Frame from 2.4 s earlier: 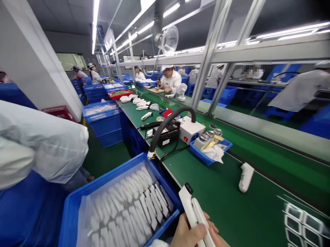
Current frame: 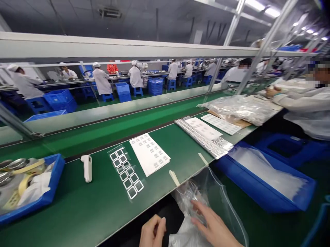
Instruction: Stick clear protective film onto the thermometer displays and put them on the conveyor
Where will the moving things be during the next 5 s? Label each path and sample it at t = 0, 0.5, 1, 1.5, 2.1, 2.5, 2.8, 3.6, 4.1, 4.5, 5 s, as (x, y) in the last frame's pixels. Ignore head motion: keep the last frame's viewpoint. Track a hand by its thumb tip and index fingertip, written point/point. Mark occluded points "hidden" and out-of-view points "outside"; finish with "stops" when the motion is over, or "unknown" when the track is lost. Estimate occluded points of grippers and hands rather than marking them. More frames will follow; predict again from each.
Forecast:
white infrared thermometer: (87, 168) (87, 168) (87, 168) (87, 168) (87, 168) (87, 168) (87, 168) (87, 163) (102, 159) (105, 156) (104, 154)
clear plastic bag: (206, 202) (207, 203) (205, 200) (205, 200) (198, 195) (189, 194) (189, 194) hidden hidden hidden hidden
left hand: (170, 214)/(170, 225) (176, 206)/(180, 208) (167, 205)/(171, 209) (165, 202)/(169, 207) (166, 207)/(170, 208) (168, 209)/(172, 211) (161, 209)/(164, 211) (91, 162)/(85, 160) (105, 154)/(104, 156) (111, 152)/(107, 153) (110, 152)/(106, 152)
right hand: (192, 217)/(189, 203) (185, 208)/(180, 207) (176, 192)/(174, 193) (178, 190)/(177, 186) (181, 189)/(182, 194) (179, 184)/(181, 185) (180, 185)/(177, 182) (131, 183)/(136, 186) (123, 145)/(126, 146) (120, 148)/(121, 150) (118, 149)/(119, 152)

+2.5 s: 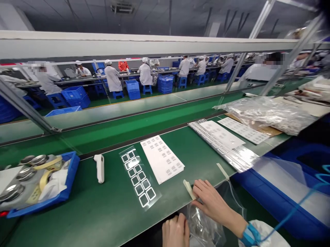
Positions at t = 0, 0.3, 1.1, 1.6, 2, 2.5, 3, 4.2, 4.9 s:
white infrared thermometer: (100, 168) (100, 168) (99, 163) (113, 160) (116, 157) (116, 155) (113, 160) (128, 168) (135, 167)
left hand: (181, 222)/(185, 223) (175, 224)/(178, 225) (103, 162)/(98, 159) (117, 155)/(116, 157) (122, 153)/(119, 154) (122, 153)/(118, 153) (110, 149)/(117, 153) (119, 156)/(133, 166) (138, 155)/(139, 163)
right hand: (194, 196)/(197, 198) (196, 196)/(192, 193) (145, 192)/(149, 195) (135, 148)/(137, 148) (132, 151)/(132, 152) (130, 151)/(131, 155) (132, 144)/(136, 149) (131, 154)/(127, 155) (176, 149)/(176, 149)

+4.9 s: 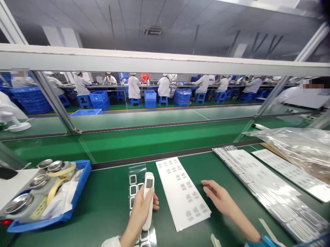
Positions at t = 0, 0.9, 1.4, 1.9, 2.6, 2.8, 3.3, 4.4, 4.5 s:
white infrared thermometer: (148, 200) (183, 195) (182, 192) (183, 192) (181, 193) (181, 192) (173, 198) (153, 199) (153, 198)
white display frame: (149, 183) (182, 187) (178, 187) (178, 186) (180, 186) (180, 186) (172, 182) (156, 185) (156, 184)
clear protective film: hidden hidden hidden hidden hidden (198, 204) (198, 192) (155, 183) (155, 183)
left hand: (155, 185)/(155, 194) (186, 191)/(183, 193) (187, 190)/(178, 189) (187, 190)/(178, 190) (187, 189)/(183, 193) (186, 189)/(183, 193) (180, 194)/(178, 190) (160, 201)/(161, 191) (160, 201)/(161, 191)
right hand: (202, 186)/(200, 183) (202, 203)/(200, 208) (206, 208)/(205, 207) (206, 202)/(206, 207) (203, 200)/(204, 209) (200, 203)/(198, 208) (198, 190)/(202, 199) (157, 178)/(158, 185) (157, 178)/(158, 185)

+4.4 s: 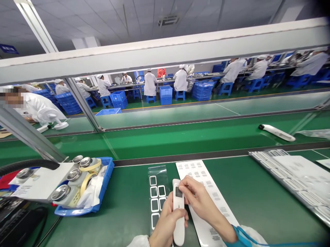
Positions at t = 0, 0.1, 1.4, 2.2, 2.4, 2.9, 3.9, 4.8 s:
white infrared thermometer: (178, 211) (179, 212) (179, 221) (180, 222) (181, 221) (172, 246) (138, 138) (138, 138)
clear sheet of white display frames: (158, 201) (158, 201) (158, 201) (158, 201) (158, 201) (158, 201) (158, 194) (152, 198)
left hand: (185, 212)/(185, 199) (185, 212)/(185, 199) (182, 196)/(182, 199) (182, 195)/(182, 200) (181, 195)/(183, 203) (182, 195)/(184, 207) (151, 168)/(152, 177) (149, 167)/(150, 173)
right hand: (181, 184)/(182, 193) (181, 184)/(182, 193) (181, 185)/(183, 194) (182, 187)/(183, 196) (182, 185)/(182, 190) (179, 194)/(174, 191) (165, 157)/(165, 160) (157, 178)/(155, 184)

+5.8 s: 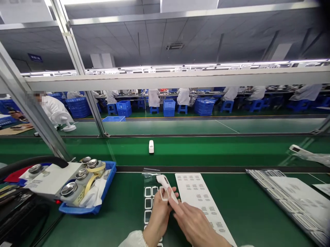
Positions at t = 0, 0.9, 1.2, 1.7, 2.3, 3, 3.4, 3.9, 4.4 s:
white infrared thermometer: (168, 191) (167, 210) (168, 211) (168, 212) (191, 225) (190, 224) (189, 223) (179, 216) (178, 215)
white display frame: (164, 194) (172, 195) (172, 196) (172, 196) (188, 210) (187, 209) (187, 209) (178, 200) (178, 201)
clear protective film: hidden hidden hidden hidden hidden (209, 235) (210, 233) (184, 209) (179, 201)
left hand: (171, 187)/(172, 187) (165, 194)/(175, 203) (167, 195)/(178, 207) (172, 196)/(176, 207) (195, 215)/(193, 219) (194, 214)/(193, 219) (194, 215)/(192, 219) (187, 227)/(185, 210) (186, 224)/(184, 212)
right hand: (181, 214)/(170, 197) (176, 187)/(178, 195) (175, 188)/(177, 196) (186, 202)/(177, 193) (214, 238)/(210, 243) (214, 236)/outside (213, 233)/(217, 246) (186, 203)/(190, 213) (181, 194)/(182, 202)

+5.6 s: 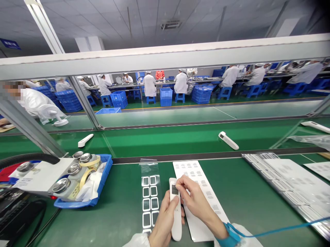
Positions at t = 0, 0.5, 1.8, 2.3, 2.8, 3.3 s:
white infrared thermometer: (176, 209) (175, 210) (159, 141) stops
clear sheet of white display frames: (151, 199) (151, 199) (155, 195) (149, 202) (141, 197) (150, 202)
left hand: (179, 194)/(179, 196) (177, 192)/(179, 195) (145, 173)/(146, 179) (145, 174)/(146, 179) (130, 168)/(133, 174) (141, 174)/(142, 180)
right hand: (178, 183)/(179, 191) (176, 187)/(173, 183) (157, 161)/(155, 160) (150, 177)/(153, 183) (166, 170)/(167, 175) (154, 174)/(156, 180)

